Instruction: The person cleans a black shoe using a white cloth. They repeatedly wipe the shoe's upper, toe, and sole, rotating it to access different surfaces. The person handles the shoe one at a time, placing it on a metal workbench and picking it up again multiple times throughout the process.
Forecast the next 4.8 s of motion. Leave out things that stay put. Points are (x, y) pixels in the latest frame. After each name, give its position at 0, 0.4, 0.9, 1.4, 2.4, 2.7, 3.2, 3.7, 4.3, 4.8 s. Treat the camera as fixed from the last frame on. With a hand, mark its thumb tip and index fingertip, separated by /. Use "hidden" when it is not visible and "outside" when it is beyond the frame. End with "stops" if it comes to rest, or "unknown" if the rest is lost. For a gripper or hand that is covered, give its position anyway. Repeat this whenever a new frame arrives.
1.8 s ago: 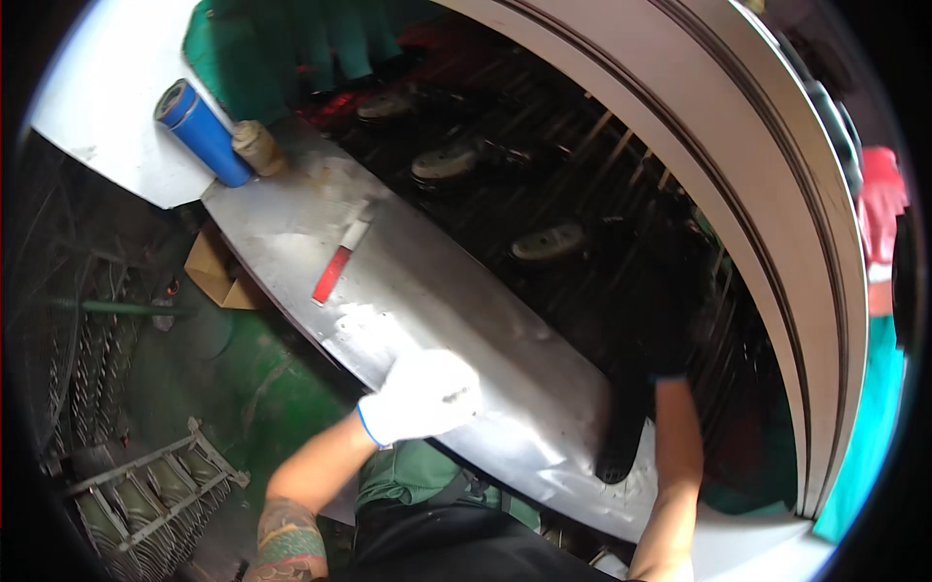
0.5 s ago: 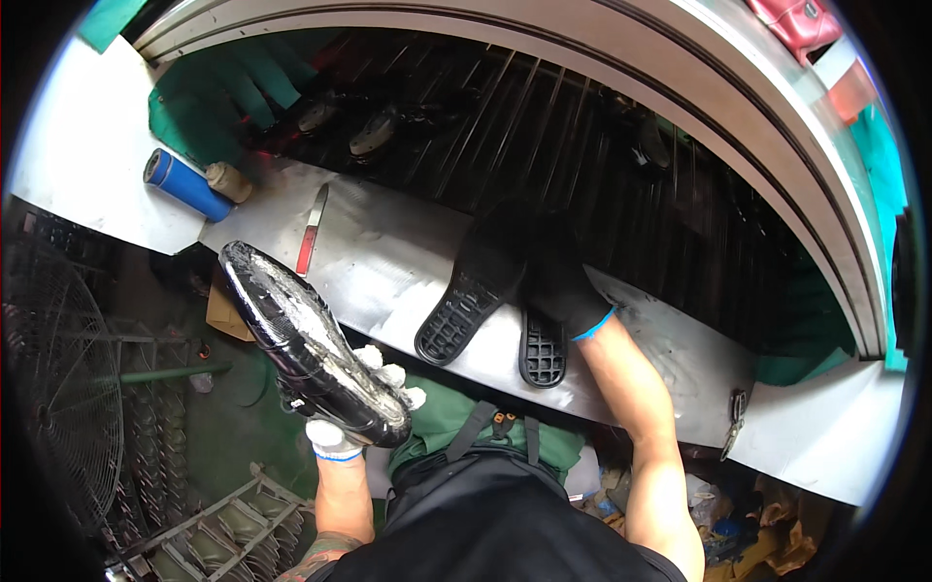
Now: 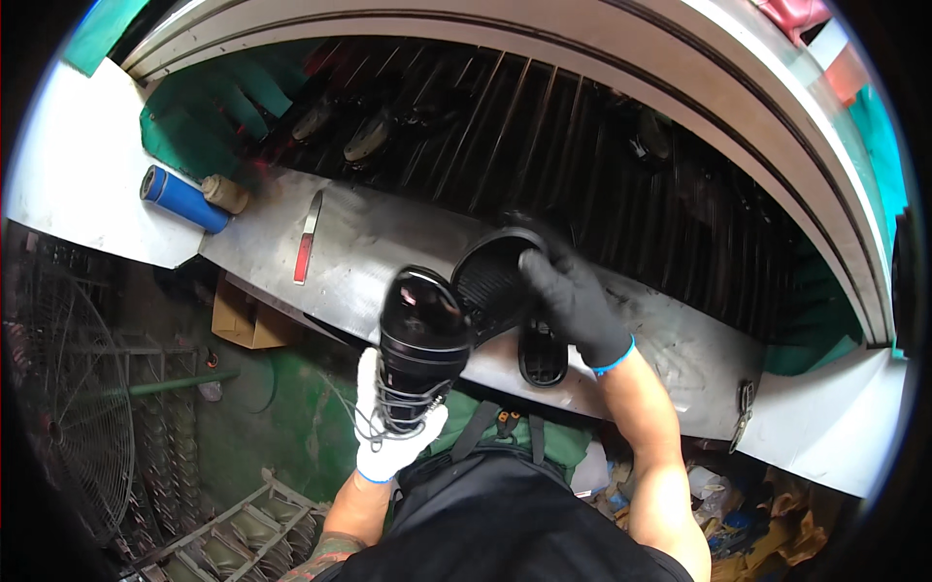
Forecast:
glossy black lace-up shoe: (419, 349) (470, 349) (469, 352) (467, 354) (414, 346) (418, 340) (455, 365) (467, 372) (452, 359) (511, 322)
black rubber shoe sole: (492, 284) (509, 290) (498, 295) (497, 296) (454, 326) (459, 326) (509, 318) (462, 329) (437, 334) (481, 317)
left hand: (439, 413)/(376, 354) (469, 401)/(452, 354) (468, 403)/(452, 355) (461, 408)/(439, 361) (418, 429)/(423, 360) (438, 417)/(397, 342) (433, 440)/(404, 372) (434, 394)/(430, 355) (452, 362)/(415, 285) (440, 381)/(425, 348)
right hand: (508, 278)/(505, 229) (506, 366)/(504, 259) (502, 370)/(500, 261) (499, 364)/(487, 259) (462, 371)/(456, 308) (472, 406)/(462, 330) (533, 311)/(494, 278) (466, 397)/(459, 333) (441, 421)/(460, 319) (589, 261)/(564, 252)

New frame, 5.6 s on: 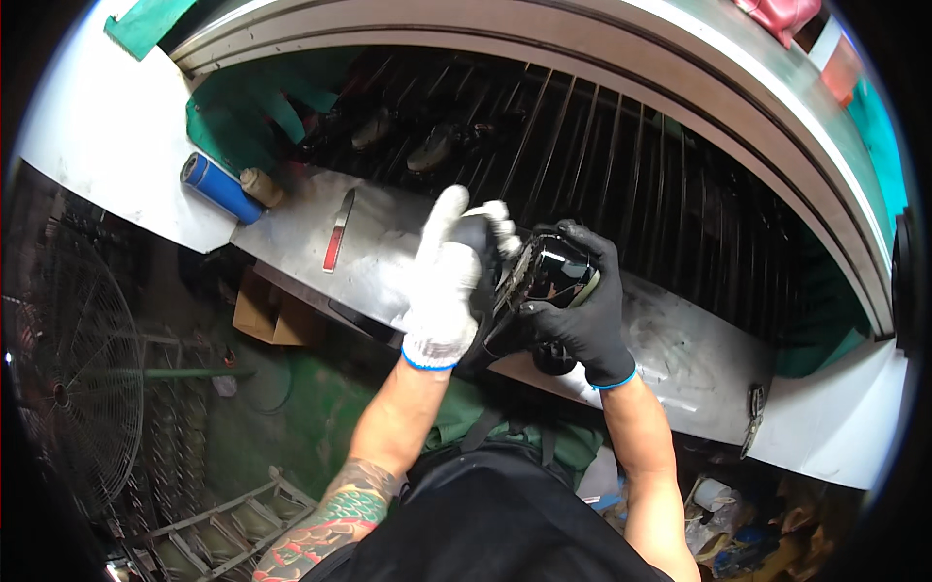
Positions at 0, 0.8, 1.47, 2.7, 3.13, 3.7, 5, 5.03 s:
glossy black lace-up shoe: (539, 288) (529, 295) (509, 310) (458, 327) (455, 332) (449, 313) hidden hidden
black rubber shoe sole: (484, 284) (505, 288) (457, 350) (446, 353) (445, 365) (448, 293) hidden hidden
left hand: (448, 251)/(465, 195) (512, 250)/(510, 186) (466, 393)/(492, 289) (434, 389)/(440, 364) (431, 305)/(435, 296) (403, 322)/(449, 249) (459, 316)/(466, 302) (459, 316)/(466, 303)
right hand: (515, 312)/(562, 226) (514, 314)/(577, 229) (493, 388)/(497, 314) (483, 424)/(479, 369) (483, 423)/(470, 397) (489, 423)/(504, 337) (622, 122)/(623, 116) (616, 123)/(618, 116)

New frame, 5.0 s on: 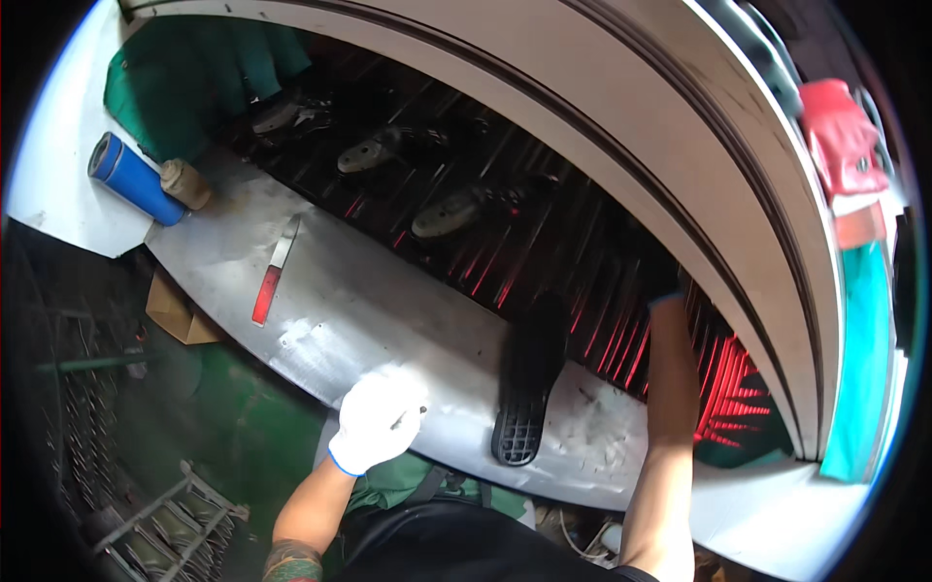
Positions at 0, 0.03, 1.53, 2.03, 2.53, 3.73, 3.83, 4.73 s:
glossy black lace-up shoe: (469, 208) (469, 208) (479, 253) (316, 448) (422, 435) (444, 468) (439, 466) (425, 444)
black rubber shoe sole: (530, 378) (530, 378) (530, 378) (461, 386) (513, 409) (470, 387) (480, 386) (465, 405)
left hand: (411, 405)/(422, 396) (411, 405)/(422, 398) (443, 278)/(455, 243) (313, 449)/(363, 439) (403, 477)/(359, 427) (413, 494)/(372, 433) (411, 508)/(365, 438) (406, 505)/(373, 434)
right hand: (633, 213)/(632, 199) (626, 209)/(625, 196) (569, 386)/(575, 367) (529, 309)/(507, 286) (501, 456)/(535, 356) (485, 492)/(480, 362) (477, 500)/(467, 351) (452, 492)/(476, 381)

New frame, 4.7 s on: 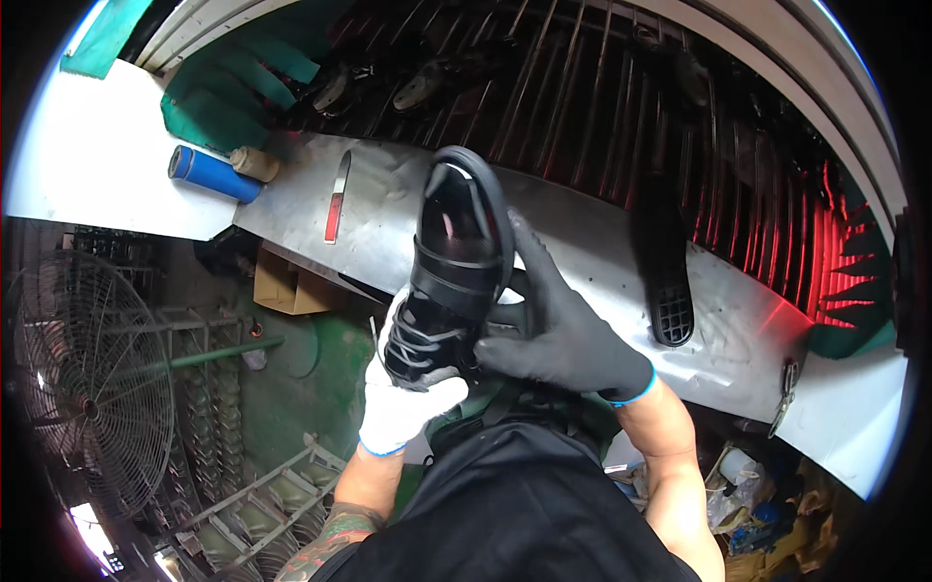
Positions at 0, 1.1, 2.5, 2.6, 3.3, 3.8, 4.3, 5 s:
glossy black lace-up shoe: (449, 274) (489, 339) (529, 260) (538, 258) (543, 265) (536, 322) (488, 387) (515, 296)
black rubber shoe sole: (502, 247) (478, 278) (463, 265) (493, 264) (496, 267) (466, 291) (466, 318) (478, 301)
left hand: (461, 379)/(422, 299) (462, 313)/(453, 257) (431, 230)/(441, 156) (476, 240)/(473, 149) (483, 229)/(483, 152) (492, 389)/(481, 201) (431, 450)/(435, 395) (468, 341)/(466, 308)
right hand: (485, 333)/(507, 218) (489, 370)/(508, 272) (507, 294)/(554, 176) (513, 287)/(564, 178) (512, 294)/(565, 190) (511, 361)/(526, 268) (490, 407)/(472, 354) (525, 371)/(514, 323)

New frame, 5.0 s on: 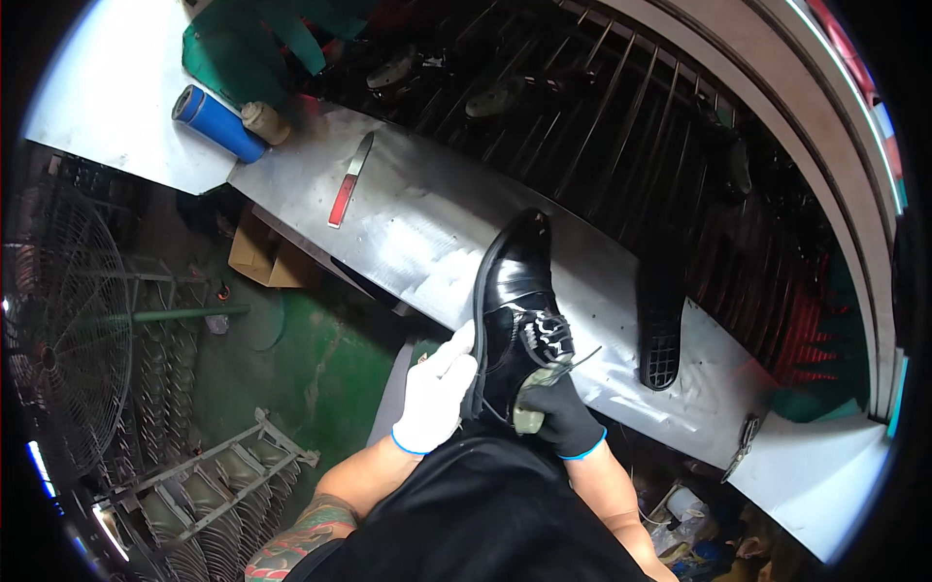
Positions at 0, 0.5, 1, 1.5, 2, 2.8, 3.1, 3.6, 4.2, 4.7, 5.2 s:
glossy black lace-up shoe: (521, 320) (473, 345) (492, 355) (535, 333) (458, 384) (533, 340) (551, 354) (639, 300) hidden hidden (714, 144)
black rubber shoe sole: (479, 317) (460, 278) (462, 285) (493, 335) (501, 396) (495, 319) (511, 353) (601, 293) hidden hidden hidden
left hand: (468, 358)/(468, 322) (445, 275)/(493, 249) (468, 356)/(524, 261) (485, 324)/(475, 258) (429, 430)/(465, 357) (491, 393)/(491, 336) (502, 307)/(504, 307) (494, 302)/(496, 301) (503, 316)/(500, 310) (510, 319)/(508, 315) (506, 172)/(507, 126)
right hand: (520, 395)/(513, 345) (504, 425)/(530, 340) (516, 440)/(529, 344) (523, 426)/(525, 356) (532, 286)/(523, 270) (542, 403)/(537, 356) (553, 439)/(536, 381) (649, 335)/(629, 287) (619, 76)/(621, 64) (575, 38)/(580, 26) (739, 380)/(751, 359)

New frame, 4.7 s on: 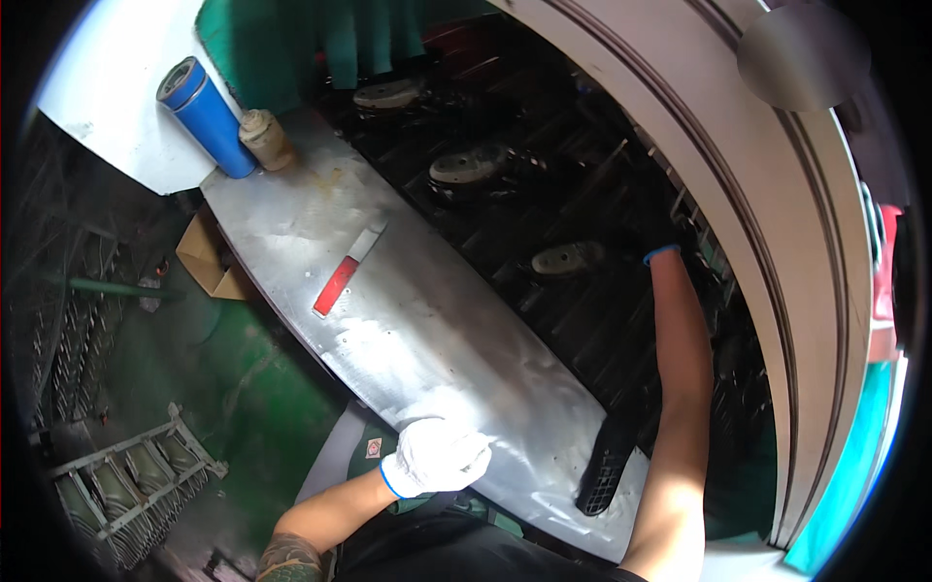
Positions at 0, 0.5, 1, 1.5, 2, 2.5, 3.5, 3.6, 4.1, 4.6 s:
glossy black lace-up shoe: (585, 258) (585, 258) (603, 261) (432, 459) (422, 514) (497, 500) (564, 542) (561, 542) (554, 537) (533, 521)
black rubber shoe sole: (609, 454) (609, 454) (609, 454) (599, 461) (517, 421) (575, 460) (563, 448) (561, 448) (556, 444) (519, 462)
black rubber shoe sole: hidden (671, 496) (658, 504) (655, 521) stops
left hand: (481, 447)/(481, 446) (517, 303)/(535, 255) (555, 270)/(561, 229) (382, 439)/(442, 455) (375, 469)/(417, 463) (452, 513)/(429, 447) (452, 503)/(463, 477) (452, 504)/(462, 476) (451, 512)/(450, 472) (433, 529)/(432, 475)
right hand: (624, 163)/(632, 148) (660, 508)/(674, 492) (636, 490)/(642, 480) (639, 402)/(630, 383) (583, 381)/(570, 356) (617, 452)/(615, 400) (545, 533)/(610, 466) (543, 531)/(606, 463) (542, 531)/(597, 449) (505, 526)/(568, 424)

